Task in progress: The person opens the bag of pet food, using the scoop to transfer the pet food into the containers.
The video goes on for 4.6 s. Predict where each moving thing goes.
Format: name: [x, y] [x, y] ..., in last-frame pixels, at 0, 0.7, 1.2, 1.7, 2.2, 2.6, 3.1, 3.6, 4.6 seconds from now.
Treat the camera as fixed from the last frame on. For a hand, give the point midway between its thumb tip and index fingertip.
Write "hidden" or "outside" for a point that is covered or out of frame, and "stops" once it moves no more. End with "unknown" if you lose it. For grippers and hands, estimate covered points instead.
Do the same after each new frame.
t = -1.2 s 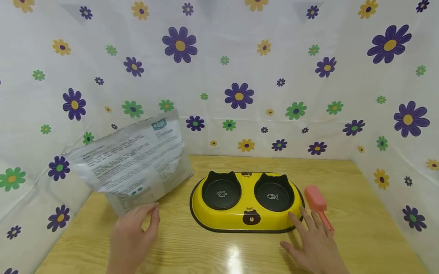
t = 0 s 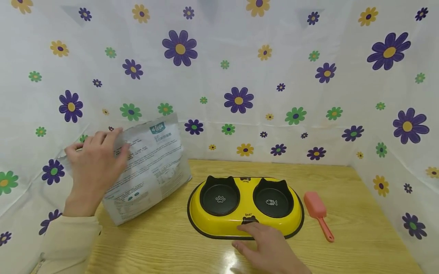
teal and white pet food bag: [135, 170] [139, 175] [147, 185] [150, 190] [148, 192] [154, 193] [159, 196] stops
left hand: [124, 136] [125, 150] [138, 168] [147, 178] [157, 182] [162, 191] [168, 200] [174, 204] [171, 204]
right hand: [227, 229] [205, 225] [182, 199] [166, 179] [163, 176] [170, 181] [176, 190] [178, 194] [178, 197]

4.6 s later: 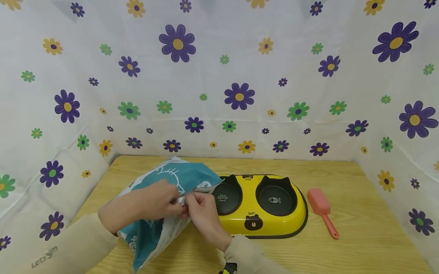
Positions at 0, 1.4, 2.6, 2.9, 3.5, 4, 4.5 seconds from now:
teal and white pet food bag: [159, 198] [149, 197] stops
left hand: [172, 205] [163, 196] [166, 202] [168, 201] [167, 201] [169, 207] [172, 208]

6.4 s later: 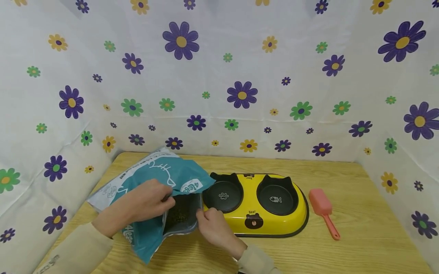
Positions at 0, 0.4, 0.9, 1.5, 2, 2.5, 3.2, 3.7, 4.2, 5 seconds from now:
pink plastic scoop: [324, 210] [324, 210] [324, 210] [324, 210] [324, 210] [324, 210] [324, 210] [324, 210] [323, 209] [333, 200]
left hand: [165, 198] [159, 194] [156, 191] [162, 201] [158, 201] [158, 201] [168, 193] [170, 196] stops
right hand: [195, 213] [194, 215] [192, 217] [189, 217] [191, 217] [193, 219] [193, 220] [276, 201] [317, 225] [320, 207]

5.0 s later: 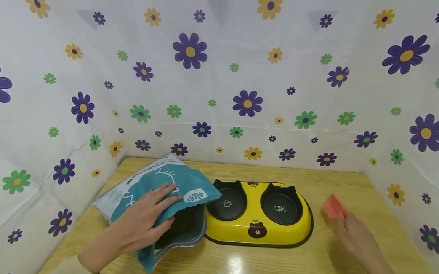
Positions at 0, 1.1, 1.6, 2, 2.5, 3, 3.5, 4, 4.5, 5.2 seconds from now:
teal and white pet food bag: [156, 203] [157, 203] [156, 203] [154, 199] [148, 195] stops
pink plastic scoop: [338, 211] [199, 231] [194, 221] [188, 209] [181, 207] [181, 205] [175, 212] [174, 213] [176, 214] [181, 217]
left hand: [175, 202] [174, 203] [173, 202] [171, 196] [164, 191] stops
right hand: [325, 217] [201, 235] [194, 223] [187, 211] [183, 209] [180, 212] [177, 213] [178, 214] [181, 216] [189, 220]

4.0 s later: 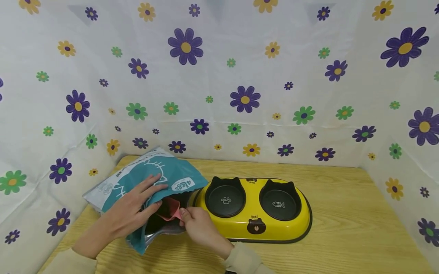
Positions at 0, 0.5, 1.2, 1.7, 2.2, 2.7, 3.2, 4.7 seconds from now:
pink plastic scoop: [172, 211] [174, 211] [178, 214] [193, 215] [224, 197] [238, 194] [238, 197] [235, 194]
right hand: [177, 211] [179, 213] [188, 217] [202, 218] [228, 204] [241, 199] [240, 201] [237, 202]

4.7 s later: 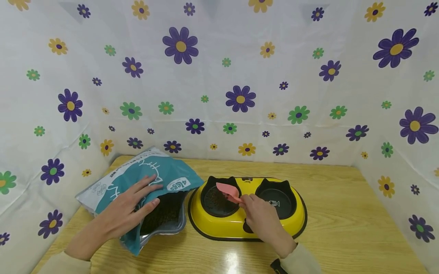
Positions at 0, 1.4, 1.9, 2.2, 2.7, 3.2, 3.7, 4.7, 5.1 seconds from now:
pink plastic scoop: [231, 193] [179, 220] [175, 217] [173, 217] [172, 216] [173, 214] [183, 215] [223, 203] [235, 198]
right hand: [233, 202] [186, 220] [181, 221] [176, 219] [177, 218] [181, 219] [191, 220] [226, 210] [237, 205]

